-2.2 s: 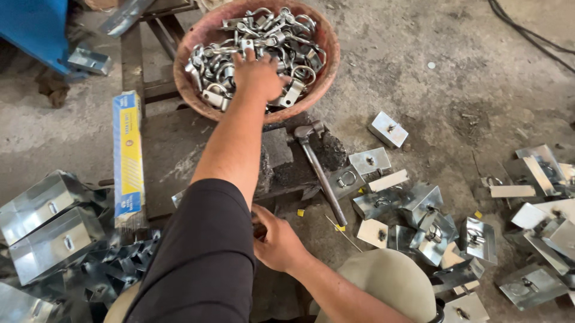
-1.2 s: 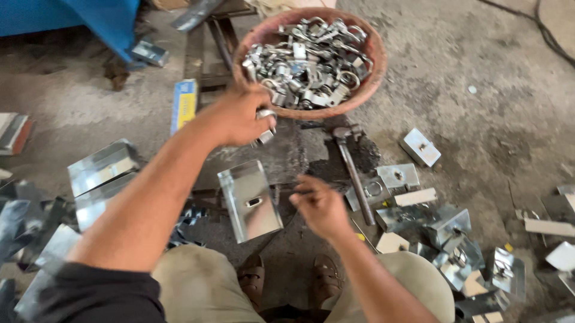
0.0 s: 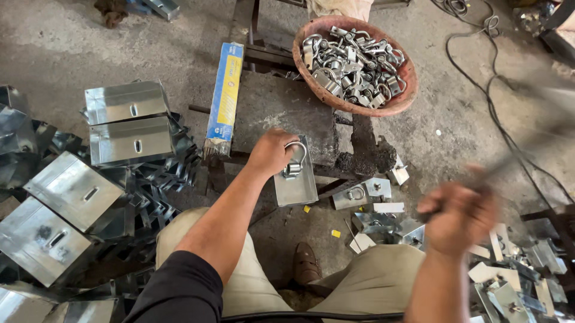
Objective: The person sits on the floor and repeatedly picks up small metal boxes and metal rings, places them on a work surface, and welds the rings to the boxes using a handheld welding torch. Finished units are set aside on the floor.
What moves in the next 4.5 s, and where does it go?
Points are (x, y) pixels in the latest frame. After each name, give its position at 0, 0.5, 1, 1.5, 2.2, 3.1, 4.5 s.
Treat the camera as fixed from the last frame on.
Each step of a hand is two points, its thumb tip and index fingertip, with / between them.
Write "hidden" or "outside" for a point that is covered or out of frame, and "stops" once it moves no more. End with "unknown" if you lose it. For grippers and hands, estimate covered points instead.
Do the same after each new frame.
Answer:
slotted metal box: (295, 174) (295, 174) (294, 127) (284, 131) (287, 129) stops
metal ring with tab: (294, 158) (290, 159) (296, 105) (284, 130) (289, 125) (286, 123) (287, 121)
metal-handled hammer: (503, 166) (348, 192) (373, 165) (366, 168) stops
welding torch with electrode: hidden hidden hidden hidden hidden (403, 201) (385, 199)
left hand: (296, 149)/(298, 139) (287, 145)/(282, 134) (300, 141)/(293, 140) (283, 129)/(283, 116) (286, 120)/(288, 117) (280, 119)/(280, 115) (280, 118)/(277, 115)
right hand: (470, 188)/(463, 174) (346, 216)/(354, 209) (380, 193)/(383, 176) (373, 195)/(381, 183) (416, 294)/(408, 288) (378, 210)/(395, 198) (365, 208)/(377, 197)

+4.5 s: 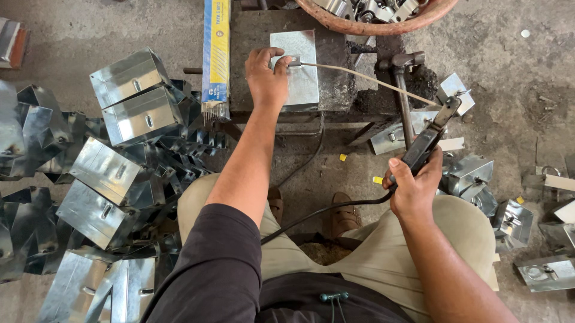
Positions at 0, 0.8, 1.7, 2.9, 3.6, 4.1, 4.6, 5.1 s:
slotted metal box: (295, 68) (295, 68) (295, 68) (295, 68) (295, 68) (289, 69) (295, 69) (309, 73)
metal ring with tab: (293, 62) hidden (295, 63) hidden (296, 62) (291, 63) (291, 57) (307, 59)
welding torch with electrode: (423, 145) (425, 143) (425, 144) (422, 141) (447, 147) (441, 158) (446, 152) (453, 158)
left hand: (287, 60)/(283, 56) (283, 59)/(277, 52) (287, 58)/(274, 48) (284, 54)/(281, 54) (258, 55)/(255, 47) (321, 108)/(270, 85) (263, 117)/(315, 110) (276, 116)/(329, 118)
right hand: (393, 160)/(415, 144) (397, 162)/(418, 139) (392, 159)/(414, 142) (392, 162)/(414, 140) (427, 154)/(441, 137) (453, 153)/(443, 144) (465, 152)/(448, 141) (470, 157)/(456, 145)

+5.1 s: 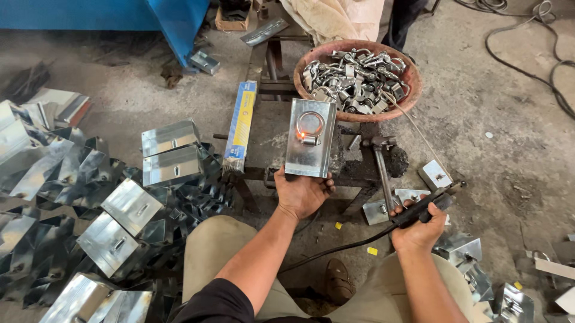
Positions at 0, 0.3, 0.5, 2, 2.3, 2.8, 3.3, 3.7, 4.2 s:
slotted metal box: (310, 138) (312, 132) (296, 141) (290, 138) (289, 137) (285, 140) (255, 105) (255, 109) (276, 116)
metal ring with tab: (309, 128) (311, 140) hidden (303, 142) (302, 144) (299, 138) (265, 121) (262, 130) (283, 117)
metal-handled hammer: (382, 173) (382, 173) (382, 173) (349, 138) (323, 139) (355, 150) (381, 164) stops
welding torch with electrode: (421, 207) (434, 221) (470, 243) hidden hidden hidden hidden hidden hidden
left hand: (284, 164)/(323, 168) (293, 143)/(287, 134) (291, 147)/(284, 105) (279, 147)/(288, 109) (279, 149)/(285, 108) (280, 152)/(291, 97) (226, 98)/(226, 95) (224, 104)/(231, 100) (259, 105)/(251, 97)
right hand: (433, 206)/(422, 198) (453, 215)/(437, 211) (500, 237)/(468, 236) (350, 175)/(359, 155) (329, 165)/(332, 146) (364, 181)/(368, 163) (384, 191)/(389, 173) (376, 183)/(390, 167) (375, 177)/(389, 161)

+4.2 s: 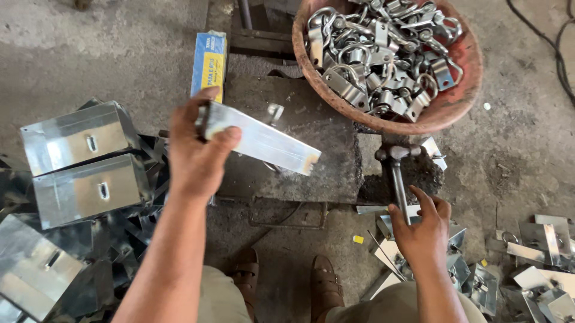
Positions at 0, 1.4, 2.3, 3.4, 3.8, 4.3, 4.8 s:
slotted metal box: (261, 137) (311, 165) stops
metal ring with tab: (272, 135) (310, 164) stops
welding torch with electrode: hidden outside (423, 251) (422, 258) (416, 255) (416, 255) outside
left hand: (233, 133)/(212, 95) (254, 174)/(252, 168) (255, 179)/(252, 173) (257, 176)/(251, 173) (258, 176)/(252, 174) (259, 176)/(252, 172) (251, 170)/(244, 169)
right hand: (392, 209)/(413, 188) outside (394, 270)/(415, 255) (394, 275)/(416, 265) (397, 272)/(410, 255) (398, 269)/(411, 254) outside

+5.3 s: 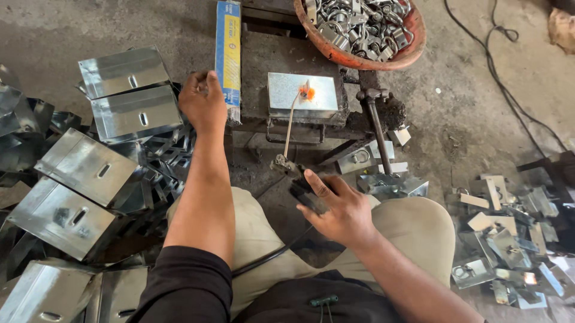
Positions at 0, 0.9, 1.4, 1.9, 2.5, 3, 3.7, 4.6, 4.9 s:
metal ring with tab: (304, 92) hidden hidden hidden (290, 95) hidden hidden hidden hidden
welding torch with electrode: (307, 188) (296, 180) (298, 178) (322, 172) (448, 251) (430, 252) stops
left hand: (211, 73)/(212, 76) (209, 69)/(212, 72) (209, 70)/(212, 72) (211, 71)/(201, 66) (261, 126)/(253, 62) unknown
right hand: (301, 208)/(307, 169) (297, 204)/(297, 165) (299, 203)/(297, 163) (313, 189)/(333, 153) (459, 251)/(442, 245) (422, 268)/(411, 267) (437, 277)/(431, 276) (396, 119)/(397, 117) (392, 106)/(385, 112)

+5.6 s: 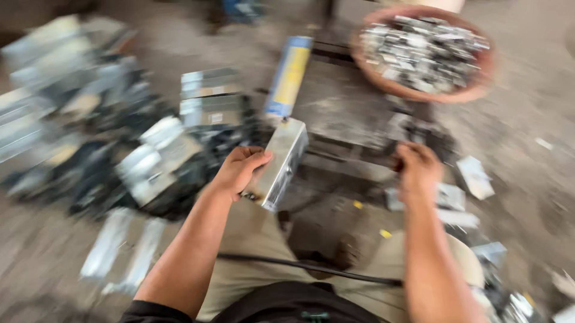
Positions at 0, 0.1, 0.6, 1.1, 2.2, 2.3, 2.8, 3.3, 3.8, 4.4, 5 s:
metal-handled hammer: (402, 135) (402, 135) (402, 135) (402, 135) (402, 135) (402, 135) (424, 152) (435, 139) outside (566, 206) (398, 158)
slotted metal box: (280, 164) (312, 149) (351, 146) (330, 132) stops
metal ring with tab: hidden hidden hidden hidden (383, 152) (376, 153) (340, 121) (339, 130) (347, 126) (341, 128) (340, 130)
left hand: (268, 156)/(267, 166) (305, 146)/(296, 158) (362, 122)/(349, 124) (410, 76)/(392, 60) (387, 142)/(381, 145) (382, 138)/(368, 146) (341, 109)/(341, 113) (342, 113)/(340, 110) (347, 114)/(342, 116) (345, 114)/(341, 112) (340, 118)/(342, 105)
right hand: (404, 150)/(402, 147) (401, 149)/(399, 147) (395, 161)/(393, 159) (392, 163)/(390, 160) (368, 178)/(362, 179) (363, 182)/(358, 180) (413, 174)/(433, 159) (427, 170)/(438, 164) (461, 193)/(463, 186) (479, 193)/(496, 169) (404, 191)/(419, 175)

